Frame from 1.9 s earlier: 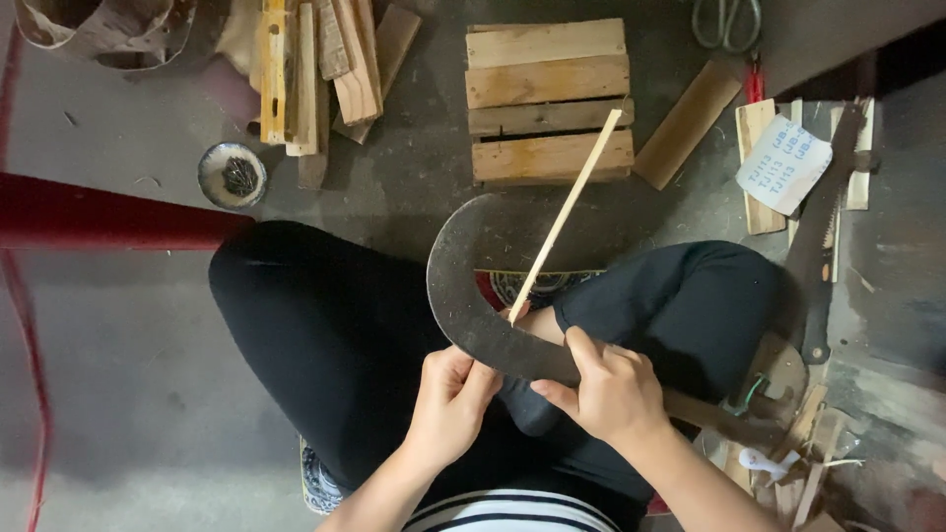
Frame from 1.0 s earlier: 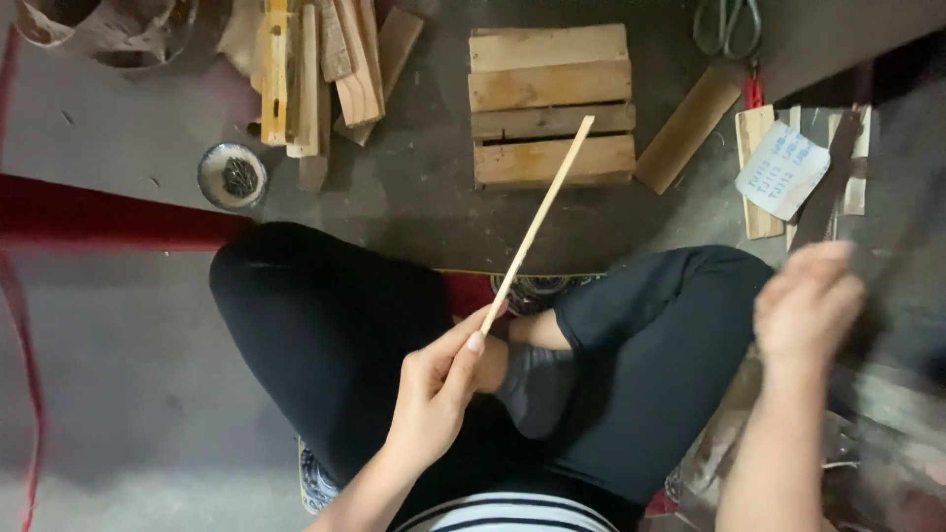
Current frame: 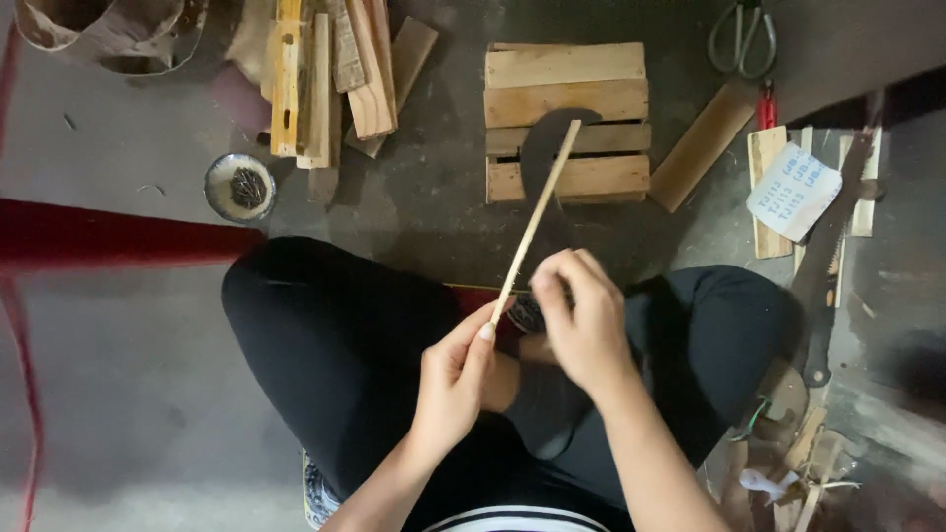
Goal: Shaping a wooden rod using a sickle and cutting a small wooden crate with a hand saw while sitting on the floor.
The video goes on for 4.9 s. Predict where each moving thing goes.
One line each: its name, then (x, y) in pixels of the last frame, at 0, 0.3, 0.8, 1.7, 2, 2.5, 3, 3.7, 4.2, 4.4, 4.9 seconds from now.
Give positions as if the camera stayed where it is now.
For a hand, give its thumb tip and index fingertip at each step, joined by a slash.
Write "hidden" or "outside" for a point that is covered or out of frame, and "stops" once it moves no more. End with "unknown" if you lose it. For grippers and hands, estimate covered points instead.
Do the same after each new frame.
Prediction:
thin pale wooden rod: (529, 232) (540, 233) (564, 234) (586, 235) (609, 266) (510, 225) (486, 218) (492, 215) (492, 218) (512, 221) (556, 246)
curved sickle with wooden handle: (550, 225) (550, 225) (550, 225) (550, 225) (550, 225) (550, 225) (550, 225) (544, 220) (628, 269) (619, 307) (576, 365)
left hand: (489, 334)/(509, 303) (498, 340)/(512, 308) (517, 342)/(528, 333) (517, 349)/(504, 296) (443, 345)/(412, 281) (469, 336)/(481, 323) (458, 322)/(484, 314) (455, 323)/(488, 313) (454, 322)/(491, 319) (471, 329)/(503, 319) (486, 342)/(514, 374)
right hand: (536, 275)/(538, 287) (538, 274)/(541, 291) (533, 310)/(540, 301) (567, 282)/(561, 256) (597, 277)/(573, 252) (577, 261)/(624, 192) (539, 256)/(579, 196) (546, 239)/(584, 196) (606, 280)/(596, 285) (600, 338)/(621, 299) (542, 363)/(572, 323)

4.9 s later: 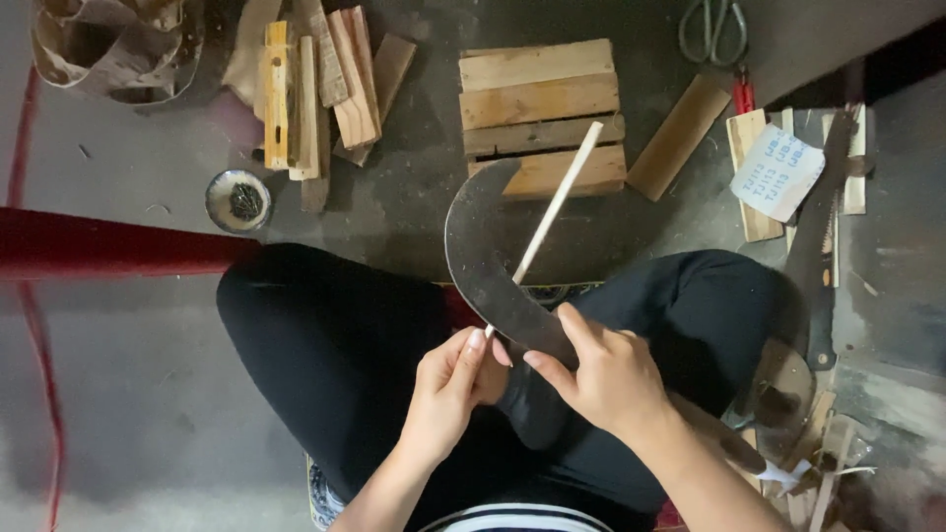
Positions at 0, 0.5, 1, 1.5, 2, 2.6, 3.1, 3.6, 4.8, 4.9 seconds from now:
thin pale wooden rod: (540, 236) (529, 240) (534, 241) (549, 255) (536, 275) (511, 203) (480, 203) (427, 204) (556, 245) (545, 257)
curved sickle with wooden handle: (532, 328) (512, 336) (519, 335) (531, 337) (542, 251) (550, 187) (550, 206) (567, 219) (546, 319) (582, 188)
left hand: (476, 332)/(505, 362) (476, 335)/(497, 358) (478, 331)/(492, 370) (485, 339)/(495, 379) (470, 349)/(481, 386) (465, 305)/(493, 338) (455, 303)/(481, 285) (434, 306)/(456, 296) (484, 346)/(496, 320) (473, 350)/(494, 314)
right hand: (533, 352)/(562, 312) (515, 361)/(546, 327) (523, 358)/(553, 324) (531, 353)/(572, 322) (729, 175)/(734, 190) (542, 195)/(577, 221) (548, 226)/(579, 222) (562, 246)/(580, 247) (547, 345)/(590, 308) (624, 268)/(639, 255)

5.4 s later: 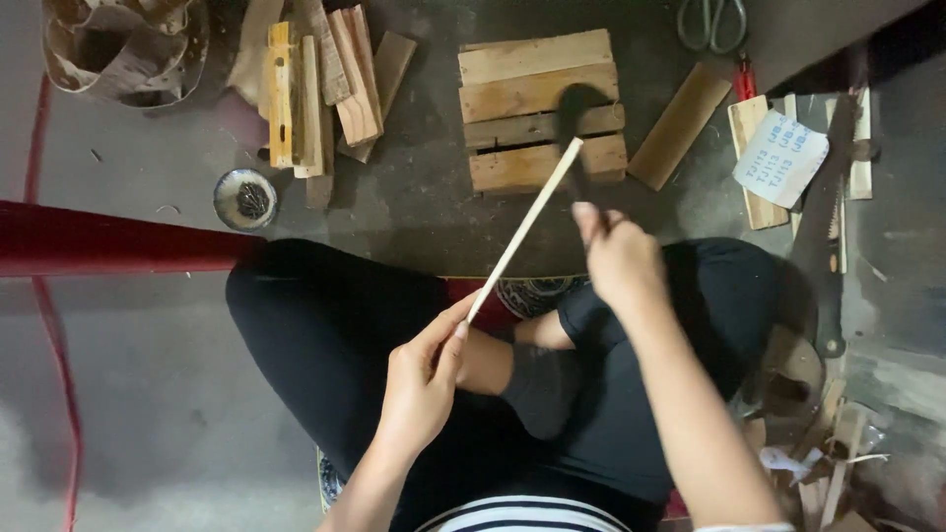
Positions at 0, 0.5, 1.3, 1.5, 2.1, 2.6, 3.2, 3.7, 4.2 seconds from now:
thin pale wooden rod: (519, 236) (489, 215) (580, 289) (581, 258) (565, 216) (555, 215) (485, 274) (513, 259) (497, 235)
curved sickle with wooden handle: (581, 189) (533, 197) (530, 199) (530, 199) (530, 199) (530, 199) (530, 199) (530, 199) (540, 208)
left hand: (462, 336)/(476, 298) (465, 315)/(487, 304) (463, 319)/(455, 270) (484, 333)/(486, 334) (500, 333)/(517, 334) (501, 335)/(522, 338) (492, 336)/(482, 290) (453, 328)/(456, 318) (450, 318)/(459, 305)
right hand: (585, 206)/(591, 243) (532, 211)/(570, 188) (559, 309)/(545, 291) (568, 269)/(556, 253) (509, 314)/(516, 309) (509, 315)/(517, 309) (561, 303)/(561, 291) (569, 254)/(578, 212) (560, 268)/(577, 264)

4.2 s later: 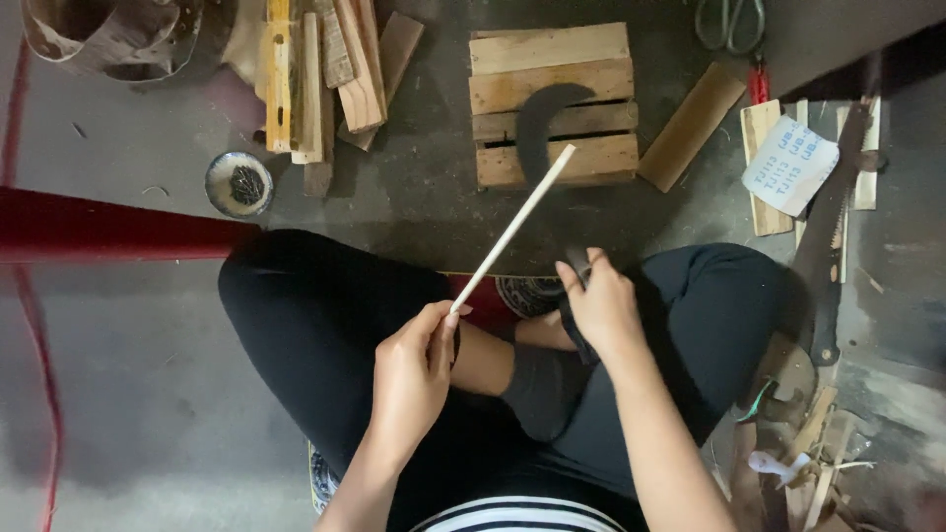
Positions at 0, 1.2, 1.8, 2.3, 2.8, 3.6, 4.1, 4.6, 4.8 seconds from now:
thin pale wooden rod: (507, 236) (562, 257) (549, 239) (501, 221) (532, 230) (557, 246) (560, 247) (598, 246) (607, 245)
curved sickle with wooden handle: (548, 207) (557, 244) (641, 239) (536, 203) stops
left hand: (456, 321)/(466, 308) (478, 333)/(492, 324) (477, 327)/(485, 312) (469, 321)/(491, 311) (493, 327)/(521, 328) (504, 334)/(525, 337) (503, 337)/(531, 340) (468, 326)/(494, 315) (481, 347)/(500, 334)
right hand: (565, 269)/(583, 265) (625, 326)/(662, 331) (647, 293)/(638, 313) (553, 257)/(574, 252) (525, 279)/(513, 266) (528, 292)/(523, 289) (531, 292)/(537, 290) (582, 264)/(572, 248) (599, 257)/(586, 249)

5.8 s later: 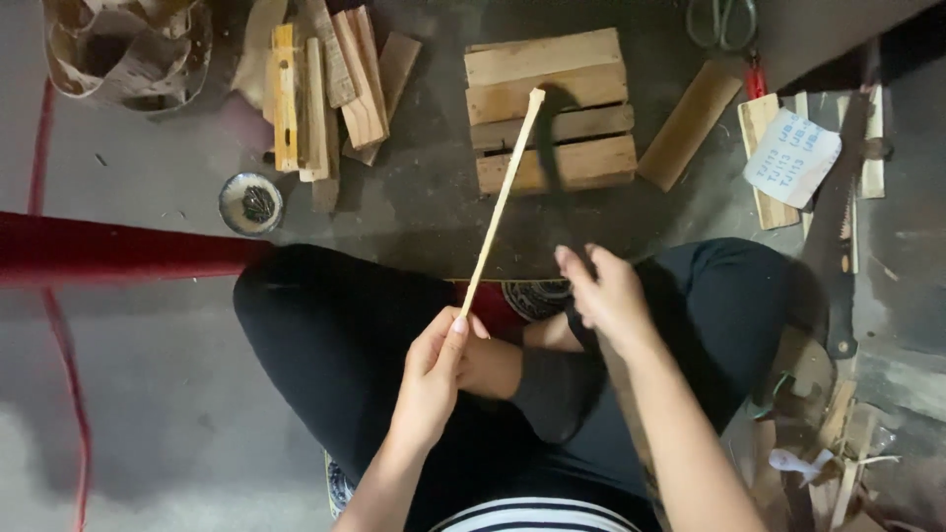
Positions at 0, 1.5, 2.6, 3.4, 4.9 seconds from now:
thin pale wooden rod: (497, 214) (566, 268) (552, 265) (580, 280) (619, 317)
curved sickle with wooden handle: (559, 204) (876, 315) (540, 189) stops
left hand: (460, 320)/(484, 341) (495, 348)/(497, 386) (482, 345)/(482, 381) (505, 351)/(503, 385) (502, 340)/(497, 321)
right hand: (564, 254)/(569, 276) (944, 196)/(903, 262) (637, 181)/(621, 153) (679, 225)/(645, 241) (585, 338)/(570, 315)

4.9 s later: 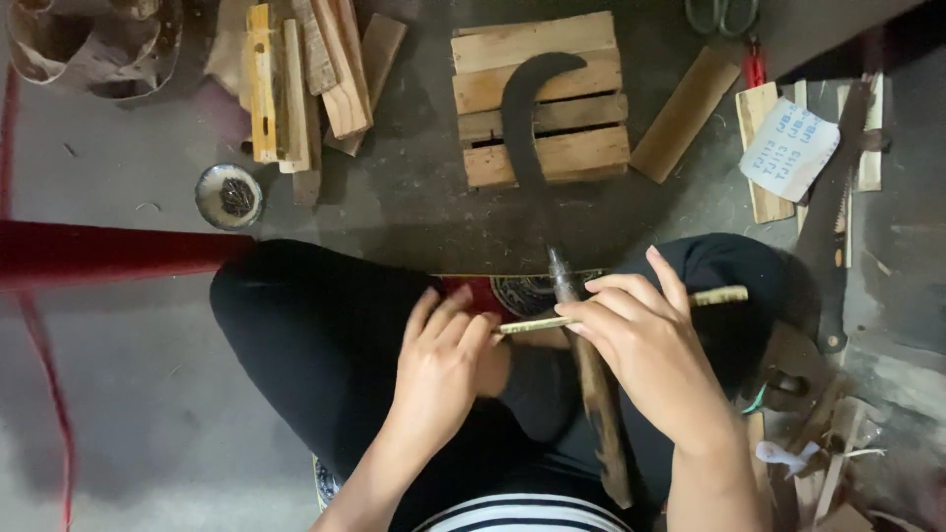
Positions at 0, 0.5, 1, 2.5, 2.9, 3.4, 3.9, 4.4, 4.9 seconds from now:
thin pale wooden rod: (613, 313) (486, 223) (447, 223) (517, 253) (512, 223) (508, 263) (479, 228) (506, 234) (530, 229)
curved sickle with wooden handle: (532, 180) (532, 180) (528, 180) (535, 268) (506, 318) (583, 196) (542, 196) (529, 203) (529, 203)
left hand: (495, 337)/(489, 318) (453, 323)/(466, 344) (433, 320)/(451, 347) (461, 338)/(464, 378) (453, 325)/(467, 357) (450, 349)/(447, 394) (428, 332)/(436, 374) (453, 335)/(461, 368) (478, 326)/(479, 367)
right hand: (579, 335)/(564, 312) (539, 255)/(569, 212) (531, 227)/(566, 184) (564, 307)/(595, 298) (533, 347)/(571, 319) (613, 252)/(636, 254) (541, 224)/(566, 253) (622, 141)/(646, 135) (631, 94)/(631, 101)

